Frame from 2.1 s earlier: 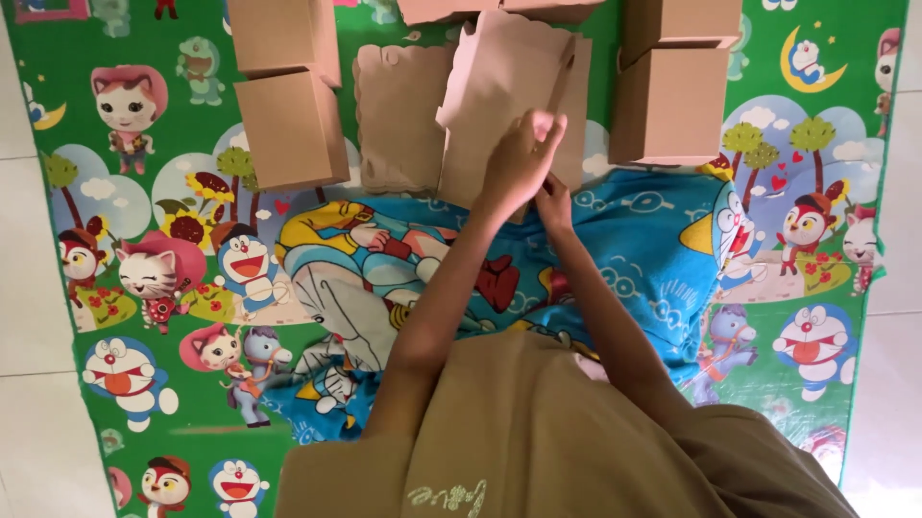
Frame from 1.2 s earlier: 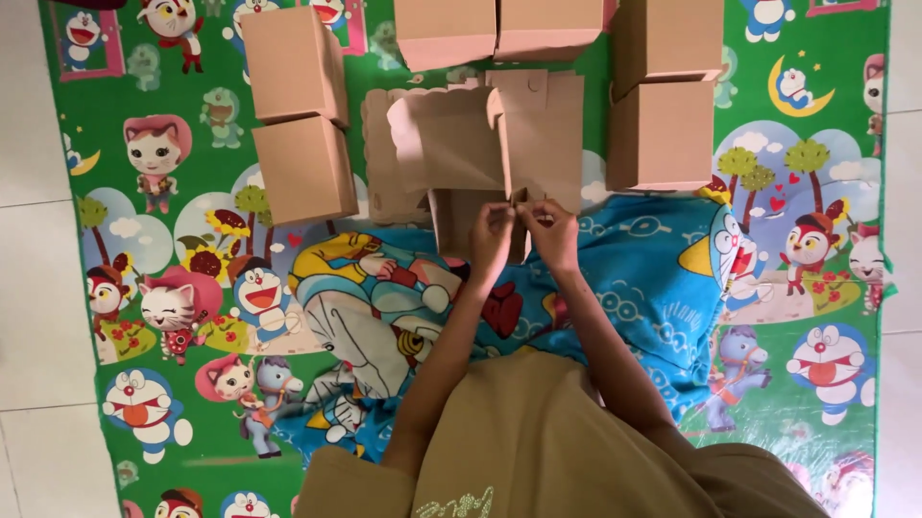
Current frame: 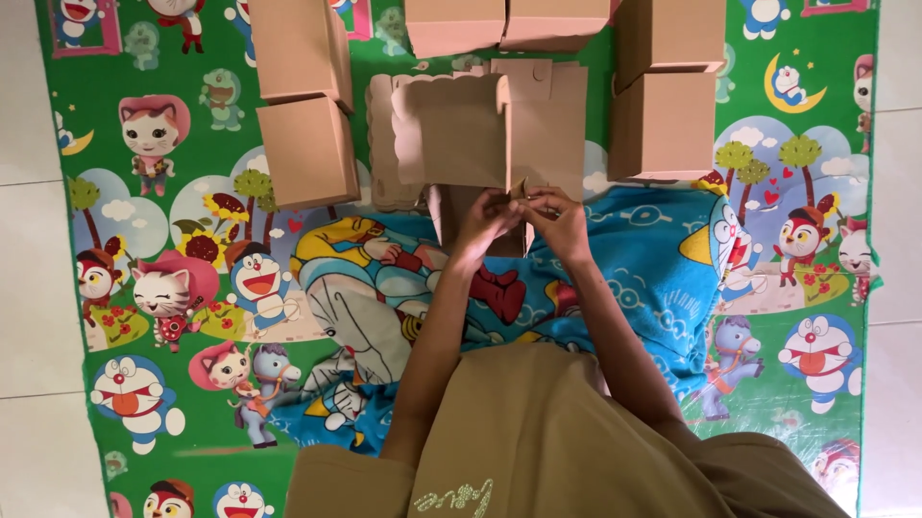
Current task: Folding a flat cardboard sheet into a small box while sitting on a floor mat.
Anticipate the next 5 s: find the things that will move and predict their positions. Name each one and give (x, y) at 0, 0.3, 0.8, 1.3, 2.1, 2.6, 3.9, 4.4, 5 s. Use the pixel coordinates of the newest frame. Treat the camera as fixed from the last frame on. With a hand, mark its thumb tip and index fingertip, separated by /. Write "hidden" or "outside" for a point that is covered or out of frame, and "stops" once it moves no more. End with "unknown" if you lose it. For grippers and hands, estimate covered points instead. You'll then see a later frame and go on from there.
small folded cardboard box: (464, 158) (461, 157) (484, 154) (562, 113) (482, 173) (463, 141) (467, 151) stops
left hand: (517, 202)/(509, 193) (507, 200)/(504, 192) (517, 193)/(516, 191) (516, 183)/(521, 183) (440, 177)/(448, 179) (511, 191)/(503, 180) (498, 180)/(496, 173) (501, 182)/(502, 167) (502, 176)/(510, 166)
right hand: (516, 208)/(526, 205) (513, 206)/(517, 201) (514, 200)/(520, 196) (584, 190)/(572, 183) (507, 150)/(510, 130) (514, 165)/(520, 163) (505, 180)/(511, 183) stops

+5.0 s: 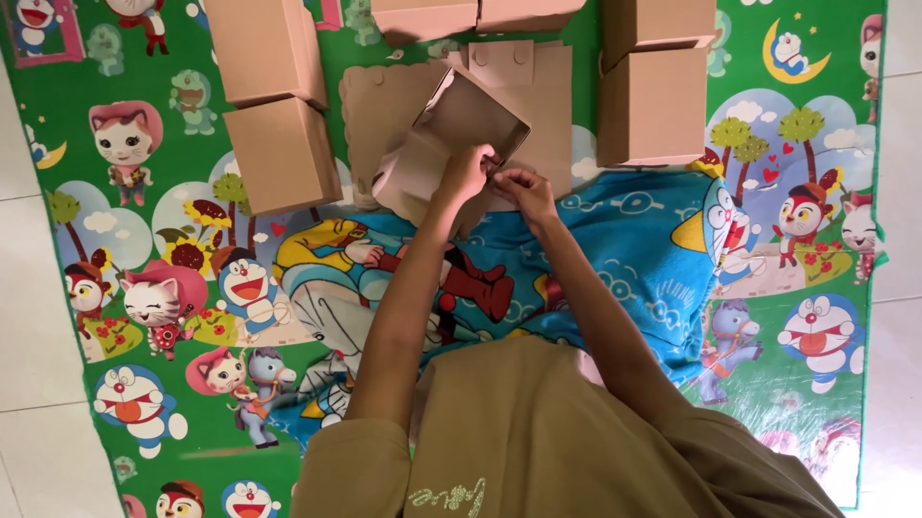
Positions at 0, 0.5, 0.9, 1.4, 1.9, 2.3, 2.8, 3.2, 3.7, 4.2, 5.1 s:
small folded cardboard box: (454, 141) (454, 140) (457, 139) (473, 112) (480, 130) (480, 133) (480, 138) (477, 141) (481, 147) (485, 124) (491, 201)
left hand: (488, 169)/(496, 157) (492, 166)/(496, 165) (504, 166)/(502, 161) (475, 108)/(471, 113) (510, 155)/(491, 140) (506, 216)/(500, 214) (512, 219)/(505, 209) (508, 216)/(495, 206) (513, 214)/(508, 206) (498, 180)/(492, 181) (525, 200)/(517, 193)
right hand: (493, 177)/(498, 176) (490, 175)/(501, 170) (511, 176)/(519, 154) (539, 216)/(540, 182) (532, 192)/(530, 191) (522, 203)/(524, 202) (514, 208)/(517, 205) (509, 216)/(509, 212) (508, 217)/(513, 211) (543, 194)/(530, 179) (513, 218)/(535, 192)

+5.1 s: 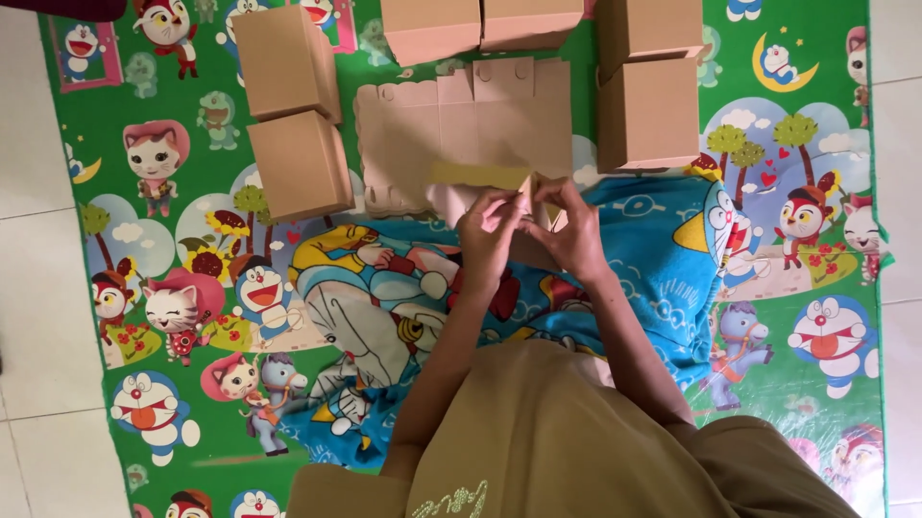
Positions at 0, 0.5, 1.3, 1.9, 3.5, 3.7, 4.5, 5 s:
small folded cardboard box: (497, 204) (495, 208) (492, 209) (484, 207) (471, 191) (468, 197) (480, 198) (482, 200)
left hand: (529, 203)/(521, 197) (515, 204)/(509, 195) (517, 208)/(506, 200) (521, 212)/(512, 202) (426, 170)/(432, 152) (418, 199)/(420, 166) (446, 209)/(435, 214) (448, 211)/(441, 220)
right hand: (519, 221)/(539, 194) (527, 208)/(528, 189) (524, 200)/(519, 200) (516, 218)/(528, 202) (531, 191)/(526, 182) (516, 210)/(514, 205) (511, 214)/(521, 196) (513, 214)/(524, 200)

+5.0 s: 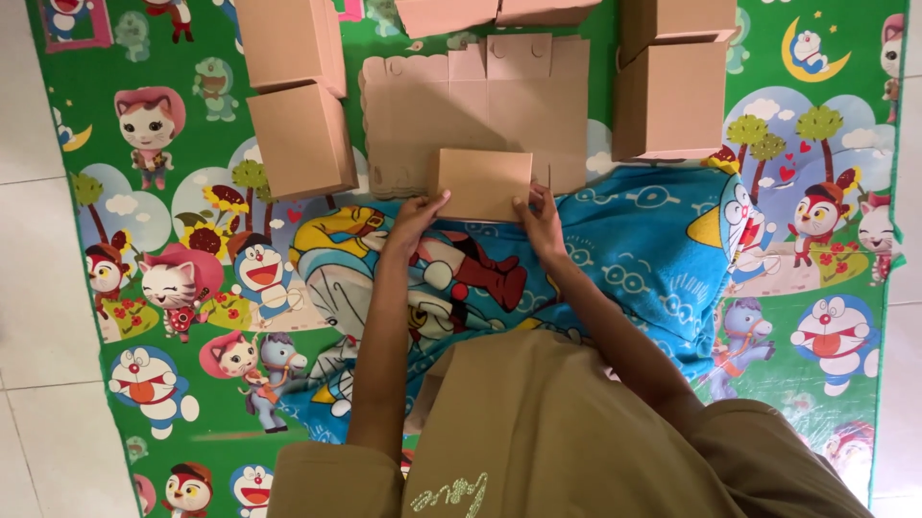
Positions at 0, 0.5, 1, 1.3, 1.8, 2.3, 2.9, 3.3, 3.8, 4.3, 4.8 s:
small folded cardboard box: (484, 186) (482, 190) (480, 196) (465, 208) (447, 206) (221, 28) (248, 16) (245, 18) (256, 20) stops
left hand: (449, 195)/(442, 204) (450, 191)/(438, 189) (441, 183)/(423, 174) (416, 183)/(405, 171) (408, 203)/(394, 181) (195, 49)/(224, 56) (223, 47)/(236, 69) (231, 53)/(209, 76) (344, 157)/(276, 118) (363, 153)/(320, 134) (428, 202)/(432, 190)
right hand: (516, 201)/(527, 186) (512, 199)/(524, 182) (519, 209)/(529, 181) (517, 209)/(516, 180) (515, 192)/(519, 165) (533, 236)/(531, 217) (555, 227)/(543, 215) (557, 224)/(543, 211) (556, 225)/(546, 210) (555, 185)/(570, 162) (562, 161)/(574, 161)

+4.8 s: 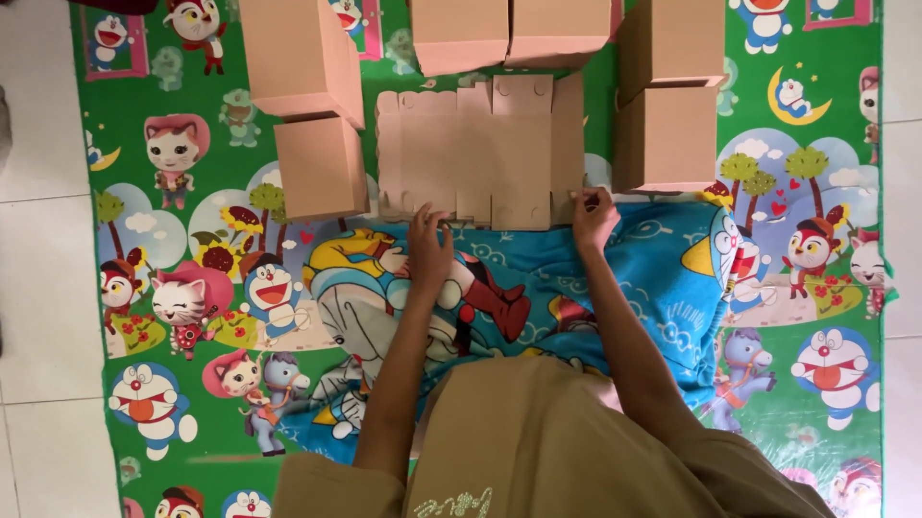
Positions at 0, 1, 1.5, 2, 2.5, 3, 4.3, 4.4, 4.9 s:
flat die-cut cardboard sheet: (481, 152) (477, 157) (479, 150) (491, 153) (485, 163) (450, 162) (444, 164) (445, 162) (434, 152)
left hand: (443, 226)/(447, 215) (522, 250)/(530, 215) (483, 216)/(504, 198) (539, 260)/(546, 220) (526, 243)/(526, 218) (479, 225)/(437, 198) (514, 245)/(482, 215) (517, 244)/(489, 216) (450, 220)/(456, 219)
right hand: (571, 193)/(582, 194) (531, 202)/(527, 182) (544, 122)/(542, 86) (546, 210)/(561, 185) (522, 202)/(549, 172) (458, 196)/(465, 174) (448, 213)/(440, 186) (449, 190)/(442, 164) (434, 173)/(453, 132)

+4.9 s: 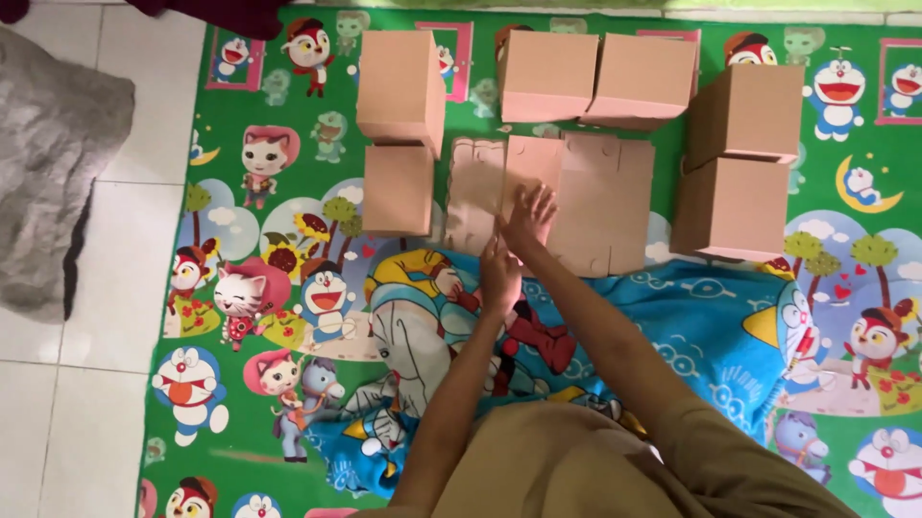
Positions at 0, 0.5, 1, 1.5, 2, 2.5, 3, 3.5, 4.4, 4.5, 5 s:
flat die-cut cardboard sheet: (507, 197) (537, 227) (543, 218) (549, 219) (551, 219) (554, 221) stops
left hand: (512, 260)/(517, 261) (484, 265)/(462, 242) (479, 260)/(457, 239) (472, 249)/(469, 239) (486, 253)/(488, 248) (493, 222)/(493, 188) (491, 264)/(482, 233) (489, 266)/(477, 245) (484, 250)/(477, 243) (483, 246)/(478, 241) (477, 251)/(471, 249)
right hand: (498, 218)/(523, 184) (605, 255)/(611, 244) (597, 256)/(605, 235) (597, 254)/(606, 238) (598, 254)/(605, 240) (600, 256)/(607, 245) stops

